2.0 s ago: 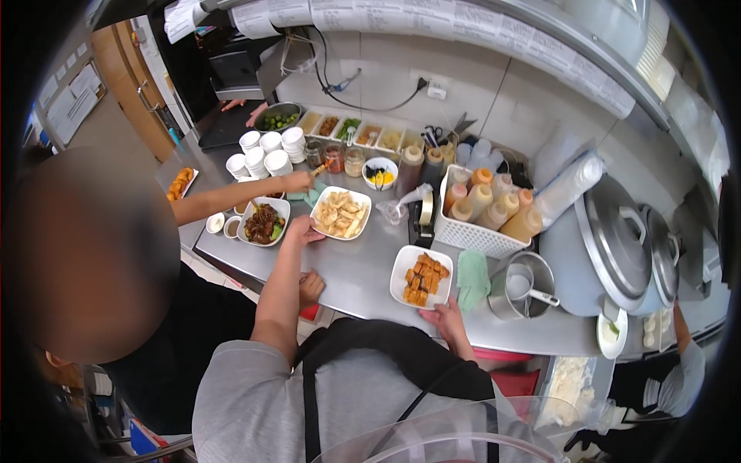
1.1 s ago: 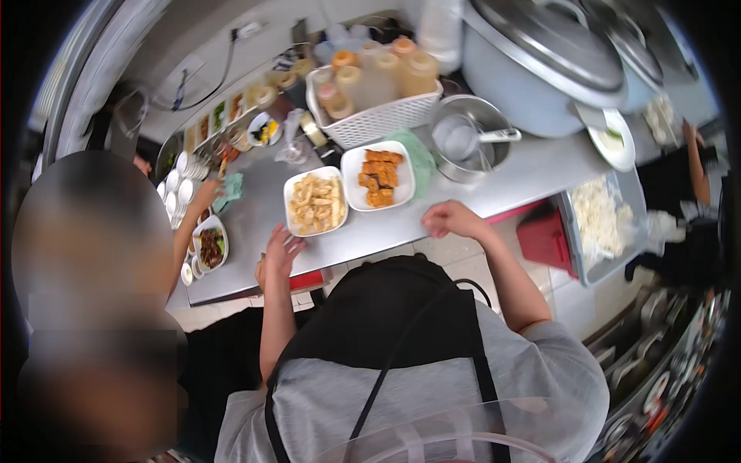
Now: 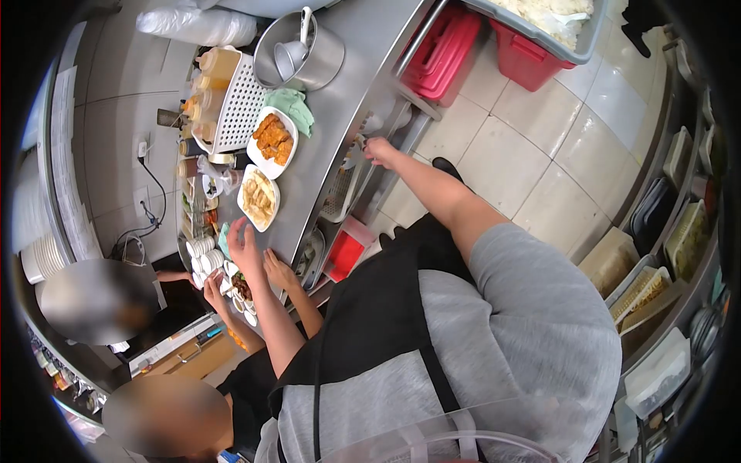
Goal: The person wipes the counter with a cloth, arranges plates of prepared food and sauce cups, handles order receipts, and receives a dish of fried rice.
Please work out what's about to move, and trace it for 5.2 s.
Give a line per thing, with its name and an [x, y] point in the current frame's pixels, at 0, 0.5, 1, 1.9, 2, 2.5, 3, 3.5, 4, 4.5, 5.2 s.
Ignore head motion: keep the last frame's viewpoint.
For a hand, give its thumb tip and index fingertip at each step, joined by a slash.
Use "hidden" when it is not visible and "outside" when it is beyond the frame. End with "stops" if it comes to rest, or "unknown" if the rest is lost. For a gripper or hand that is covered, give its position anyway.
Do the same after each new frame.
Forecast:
green wiping cloth: [292, 109] [292, 109] [292, 109] [292, 109] [272, 100] [328, 130] [224, 251] [237, 246] [223, 237] [193, 214] [274, 110]
left hand: [248, 227]/[243, 219] [267, 228]/[262, 219] [261, 248]/[259, 244] [259, 228]/[259, 222] [260, 228]/[260, 221] [258, 228]/[259, 221] [216, 286]/[212, 282] [219, 278]/[216, 272] [219, 265]/[220, 259] [193, 244]/[193, 236] [51, 240]/[45, 241]
right hand: [363, 144]/[361, 143] [354, 148]/[352, 142] [340, 198]/[342, 192] [272, 120]/[264, 120] [271, 114]/[259, 113] [332, 135]/[318, 139] [217, 244]/[211, 256] [243, 244]/[243, 248] [255, 248]/[257, 245] [230, 171]/[227, 177] [324, 121]/[306, 119]

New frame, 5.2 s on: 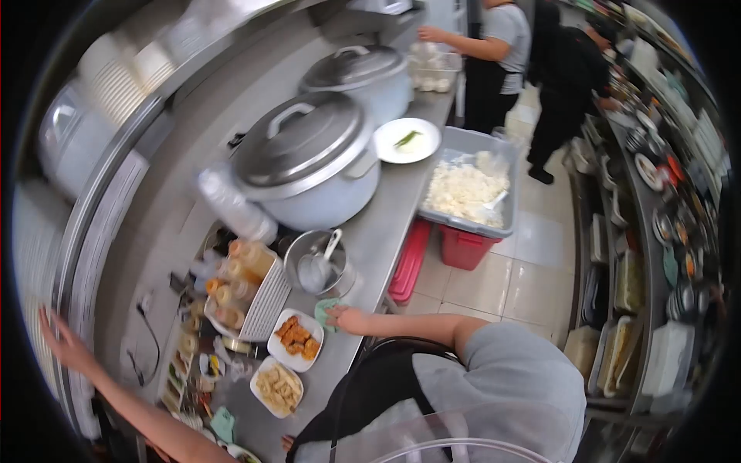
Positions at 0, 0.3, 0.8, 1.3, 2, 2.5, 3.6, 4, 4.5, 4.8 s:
white square bowl of orange fried pieces: [296, 339] [296, 339] [296, 338] [296, 338] [291, 335] [230, 407] [234, 400] stops
left hand: [53, 317]/[43, 307] [89, 363]/[82, 357] [171, 431]/[168, 431] [97, 429]/[93, 420] [230, 386]/[237, 373] [235, 432]/[228, 423] [244, 424]/[241, 424] [343, 386]/[341, 381] [350, 397]/[350, 394] [345, 389]/[340, 384]
right hand: [346, 324]/[329, 322] [349, 327]/[335, 326] [320, 332]/[313, 323] [319, 331]/[313, 326] [307, 319]/[297, 321] [270, 398]/[264, 391] [307, 353]/[300, 347] [420, 352]/[426, 349] [509, 322]/[505, 318] [533, 318]/[530, 314]

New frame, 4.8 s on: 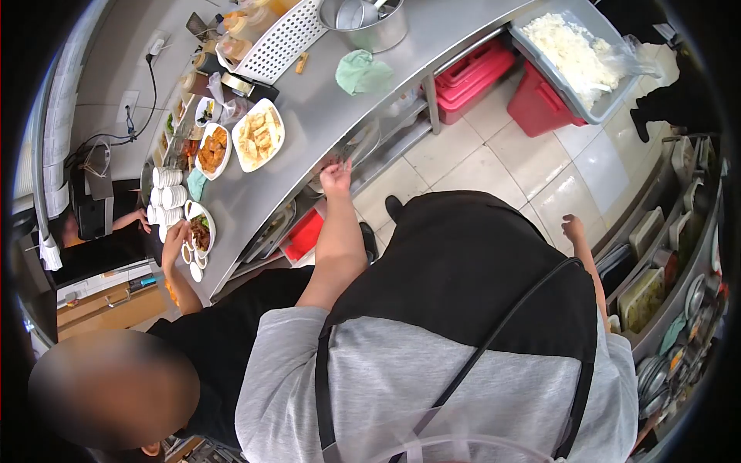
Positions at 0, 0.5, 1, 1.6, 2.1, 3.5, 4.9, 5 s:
white square bowl of pale fried strips: [258, 135] [258, 135] [258, 135] [258, 135] [258, 135] [264, 116] [265, 133] [263, 134]
green wiping cloth: [364, 73] [364, 73] [364, 73] [364, 73] [364, 73] [323, 120] [319, 96] [319, 92]
left hand: [334, 167]/[332, 160] [360, 135]/[357, 130] [362, 150]/[367, 149] [225, 185]/[218, 185] [210, 173]/[210, 175] [257, 148]/[263, 133] [269, 166]/[271, 155] [268, 165]/[271, 154]
right hand: [563, 225]/[562, 218] [555, 213]/[554, 204] [555, 227]/[556, 219] [449, 129]/[445, 125] [320, 93]/[311, 86] [303, 96]/[302, 109] [280, 93]/[280, 84] [309, 99]/[306, 90]

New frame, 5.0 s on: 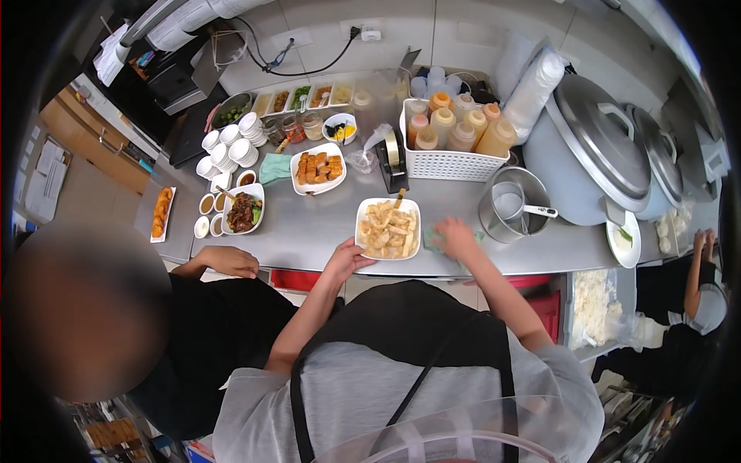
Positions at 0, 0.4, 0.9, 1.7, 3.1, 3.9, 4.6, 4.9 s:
white square bowl of pale fried strips: [388, 229] [423, 219] [433, 210] [355, 182] [353, 176] stops
white square bowl of orange fried pieces: [317, 169] [317, 169] [318, 169] [290, 185] hidden [291, 185] stops
green wiping cloth: [446, 240] [468, 252] [463, 256] [463, 256] [553, 310] [527, 369] [558, 256] [583, 238]
wooden clothespin: [401, 197] [438, 193] [442, 182] [362, 156] hidden hidden [364, 151] [364, 151]
wooden clothespin: [310, 193] [310, 193] [309, 194] [278, 209] hidden hidden [275, 210] [275, 210]
left hand: [364, 247]/[370, 239] [400, 233]/[404, 225] [329, 184]/[327, 182] [289, 205]/[295, 204] [427, 211]/[428, 206] [430, 226]/[434, 213] [418, 233]/[421, 220] [387, 246]/[387, 231]
right hand: [435, 236]/[439, 227] [449, 255]/[452, 247] [457, 227]/[460, 217] [381, 201]/[381, 186] [534, 299]/[537, 293] [532, 350]/[524, 356] [565, 246]/[573, 238] [576, 236]/[588, 233]

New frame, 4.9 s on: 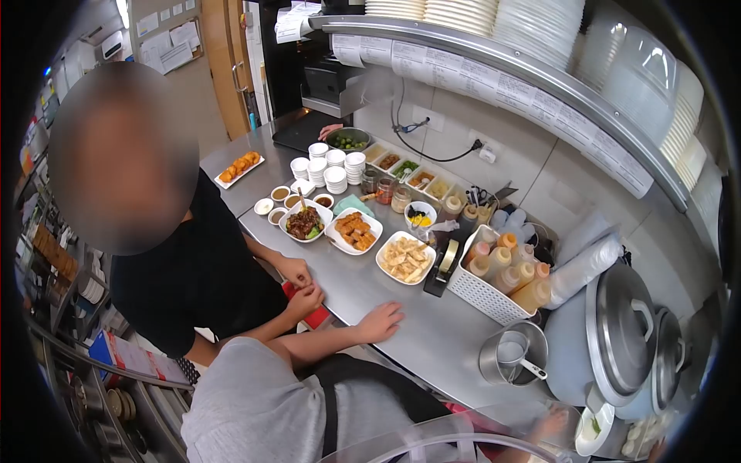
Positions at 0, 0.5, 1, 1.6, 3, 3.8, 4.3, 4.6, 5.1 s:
green wiping cloth: [556, 411] [456, 372] [439, 321] [441, 303] [457, 341] stops
left hand: [396, 327]/[404, 316] [388, 320]/[391, 308] [387, 320]/[391, 307] [387, 320]/[391, 307] [388, 321]/[392, 308] [389, 280]/[379, 252] [383, 324]/[384, 301] stops
right hand: [551, 408]/[564, 409] [446, 384]/[459, 369] [440, 326]/[452, 314] [448, 310]/[459, 299] [457, 341]/[470, 332] unknown

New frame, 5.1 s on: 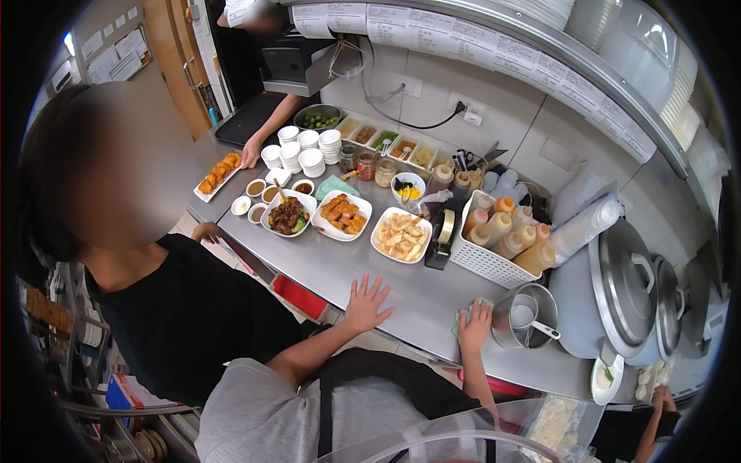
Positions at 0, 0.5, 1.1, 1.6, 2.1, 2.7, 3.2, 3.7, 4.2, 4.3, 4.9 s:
green wiping cloth: [469, 318] [468, 318] hidden hidden hidden [470, 321] [468, 307] [469, 320] [470, 333] [468, 334] [470, 320]

